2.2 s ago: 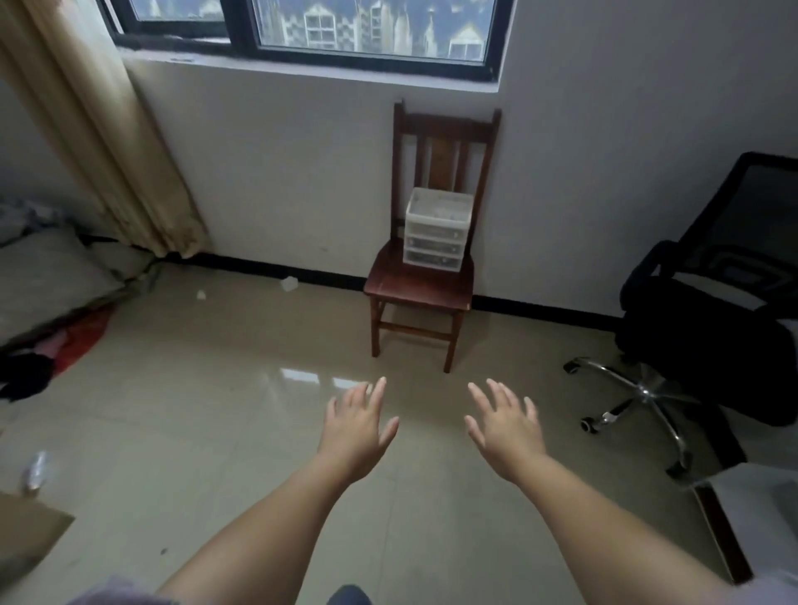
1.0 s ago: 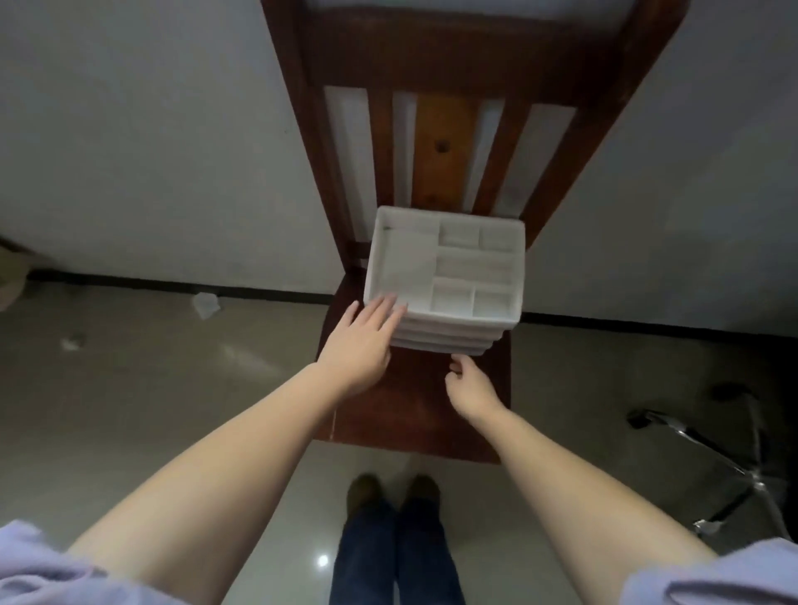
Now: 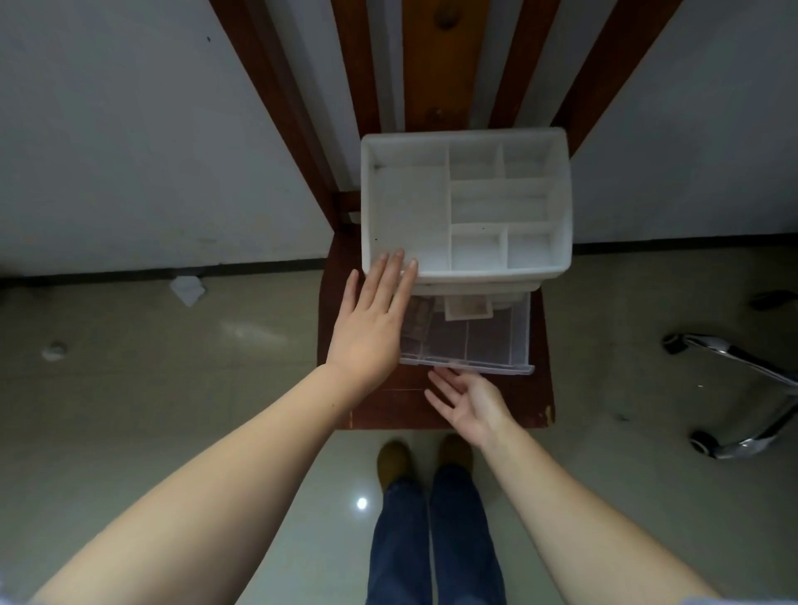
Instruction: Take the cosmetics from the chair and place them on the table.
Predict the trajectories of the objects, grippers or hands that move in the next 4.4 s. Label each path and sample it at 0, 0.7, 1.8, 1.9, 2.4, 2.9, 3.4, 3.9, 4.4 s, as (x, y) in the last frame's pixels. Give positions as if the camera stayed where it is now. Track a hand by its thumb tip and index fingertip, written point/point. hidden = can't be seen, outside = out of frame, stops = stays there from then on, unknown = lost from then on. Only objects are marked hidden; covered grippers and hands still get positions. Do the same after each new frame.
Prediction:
clear plastic middle drawer: (464, 343) (448, 343) (453, 312) (452, 302) (430, 297) stops
dark nine-pan eyeshadow palette: (418, 321) hidden (421, 370) (419, 349) (334, 403) outside hidden hidden hidden
clear pale makeup palette: (468, 306) (460, 310) (491, 360) (488, 333) (378, 376) outside hidden hidden hidden
left hand: (387, 318)/(406, 256) (398, 332)/(431, 286) (435, 382)/(415, 318) (433, 363)/(413, 294) (355, 427)/(318, 371) outside unknown
right hand: (450, 385)/(444, 365) (469, 328)/(455, 282) (480, 370)/(478, 316) (477, 347)/(477, 294) (388, 398)/(376, 314) outside unknown

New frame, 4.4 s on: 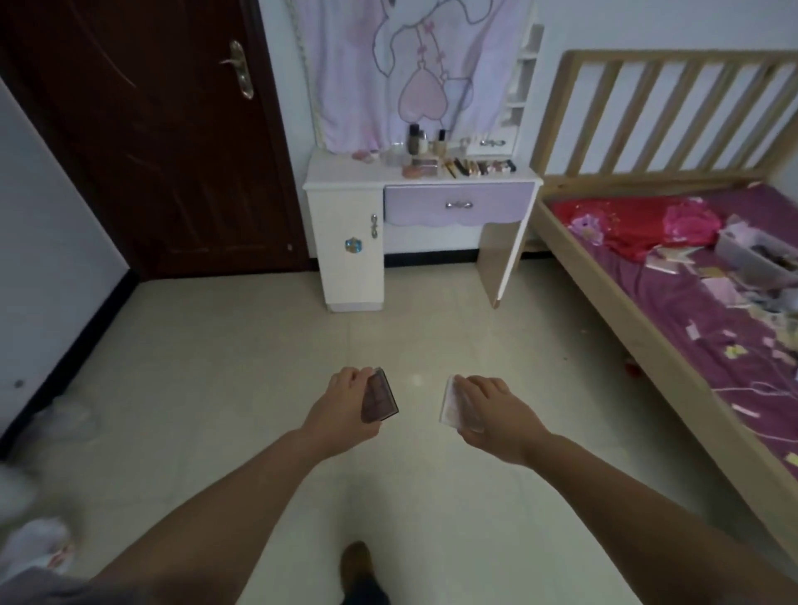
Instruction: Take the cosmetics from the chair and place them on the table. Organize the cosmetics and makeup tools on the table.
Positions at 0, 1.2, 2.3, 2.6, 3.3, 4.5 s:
dark nine-pan eyeshadow palette: (378, 397) (368, 165) (368, 152) (368, 152) hidden hidden
clear pale makeup palette: (460, 404) (394, 163) (387, 159) (387, 159) hidden hidden
left hand: (377, 419)/(374, 368) (371, 175)/(364, 159) (398, 151)/(401, 150) (450, 156)/(459, 156) (480, 330)/(518, 335) outside
right hand: (458, 424)/(458, 373) (397, 174)/(395, 161) (415, 154)/(422, 149) (459, 168)/(478, 170) (460, 348)/(481, 373) outside

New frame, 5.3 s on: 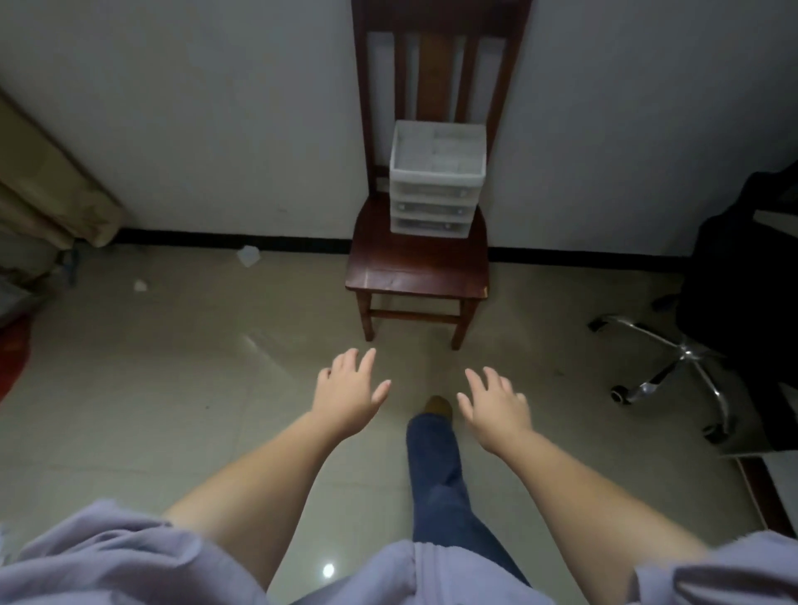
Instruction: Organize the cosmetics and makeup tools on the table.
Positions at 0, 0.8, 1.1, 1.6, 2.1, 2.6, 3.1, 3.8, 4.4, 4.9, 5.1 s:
clear plastic bottom drawer: (430, 228) (430, 228) (436, 227) (434, 246) (430, 229) (430, 229) (430, 226) (416, 217) (416, 217) hidden hidden
pink four-pan makeup compact: hidden hidden hidden (420, 209) (421, 237) (420, 234) (415, 247) (375, 230) (273, 456) outside outside
white mirrored powder compact: hidden hidden hidden (439, 209) (438, 230) (444, 222) (439, 235) (410, 210) (289, 363) outside outside
left hand: (386, 376)/(369, 343) (410, 218)/(419, 186) (411, 202)/(416, 175) (410, 207)/(416, 176) (414, 247)/(425, 225) (420, 249)/(425, 218) (418, 253)/(415, 228) (378, 247)/(363, 223) (307, 457)/(233, 468) outside outside
right hand: (460, 390)/(469, 365) (434, 240)/(434, 238) (431, 232)/(428, 225) (427, 274)/(426, 266) (443, 258)/(441, 244) (443, 242)/(442, 236) (437, 245)/(440, 234) (417, 232)/(407, 201) (308, 358)/(256, 355) outside outside

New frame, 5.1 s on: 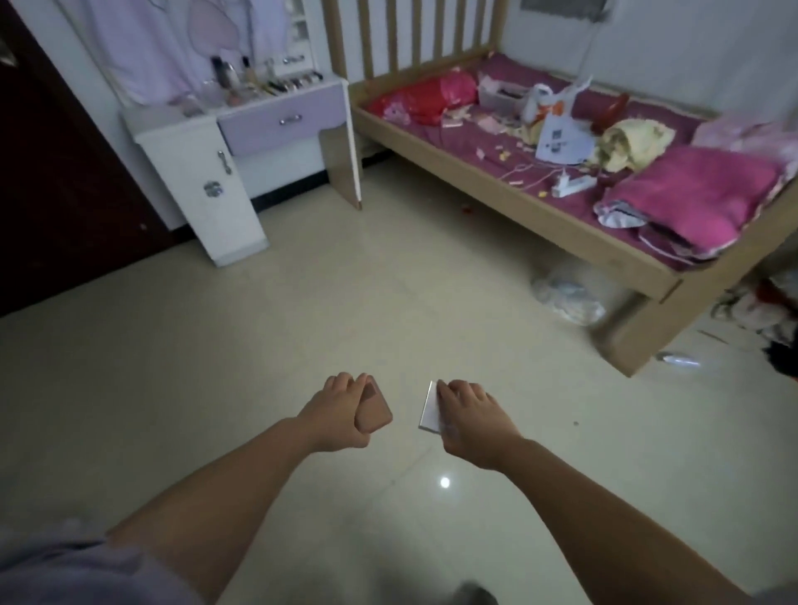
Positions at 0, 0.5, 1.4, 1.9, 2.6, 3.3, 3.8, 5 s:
pink four-pan makeup compact: (372, 407) (310, 245) (200, 132) (158, 108) (136, 102) (106, 63) (118, 71) (108, 65)
white mirrored powder compact: (435, 408) (362, 254) (240, 142) (194, 122) (172, 123) stops
left hand: (369, 432)/(367, 375) (317, 272)/(303, 241) (211, 155)/(197, 139) (171, 131)/(152, 117) (153, 130)/(149, 115) (118, 90)/(136, 89) (126, 95)/(140, 98) (155, 115)/(162, 120)
right hand: (446, 429)/(439, 381) (373, 262)/(360, 238) (245, 147)/(236, 134) (203, 123)/(197, 117) (166, 123)/(161, 112) (122, 88)/(127, 87) (144, 88)/(142, 89) (173, 125)/(171, 121)

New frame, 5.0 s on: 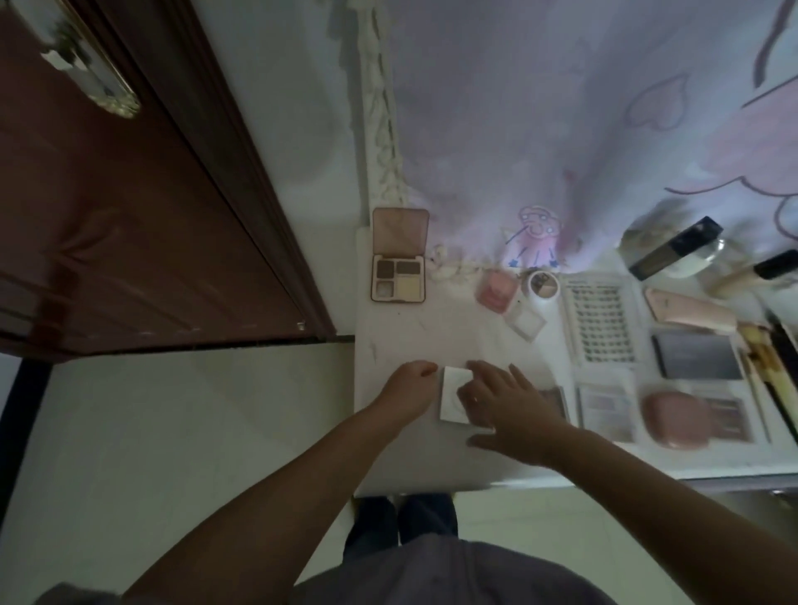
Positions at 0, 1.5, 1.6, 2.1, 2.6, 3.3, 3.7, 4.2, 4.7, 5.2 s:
white mirrored powder compact: (463, 395) (440, 327) (438, 327) (432, 314) (435, 314) (435, 312) (435, 313) (439, 309) (432, 300) (427, 299)
left hand: (433, 375)/(440, 369) (441, 293)/(464, 306) (439, 294)/(463, 311) (433, 288)/(463, 295) (421, 265)/(455, 293) (426, 270)/(456, 299) (429, 265)/(460, 296) (446, 258)/(466, 290) (441, 268)/(449, 293) (430, 283)/(448, 282)
right hand: (465, 438)/(461, 391) (413, 340)/(431, 309) (414, 340)/(436, 310) (416, 343)/(438, 316) (447, 301)/(418, 283) (424, 328)/(416, 282) (413, 316)/(417, 276) (417, 288)/(430, 264) (417, 292)/(410, 244) (417, 319)/(407, 242)

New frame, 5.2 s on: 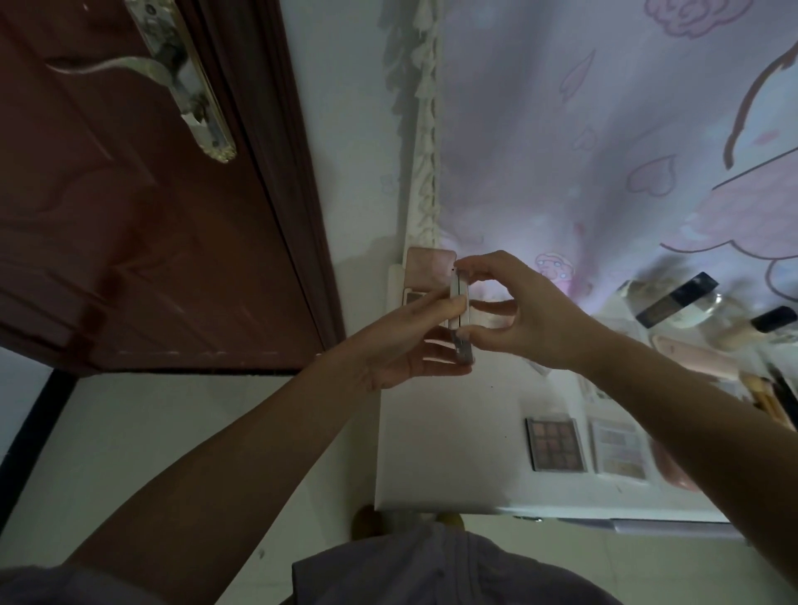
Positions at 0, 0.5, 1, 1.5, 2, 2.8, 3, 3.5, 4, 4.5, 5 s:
white mirrored powder compact: (460, 318) (469, 309) (474, 305) (453, 312) (455, 325) (460, 327) (463, 327) (468, 332) (454, 343) (423, 367) (415, 355)
left hand: (465, 303)/(478, 306) (482, 341)/(468, 269) (488, 343)/(477, 260) (453, 298)/(457, 278) (453, 286)/(483, 310) (469, 309)/(479, 333) (473, 310)/(483, 333) (473, 316)/(484, 338) (440, 328)/(478, 362) (391, 363)/(406, 367) (386, 365)/(402, 358)
right hand: (455, 330)/(450, 267) (472, 290)/(463, 295) (477, 315)/(466, 300) (475, 304)/(460, 306) (441, 338)/(424, 273) (449, 338)/(442, 286) (453, 336)/(441, 278) (461, 341)/(450, 289) (489, 277)/(471, 308) (445, 333)/(437, 336) (459, 325)/(455, 319)

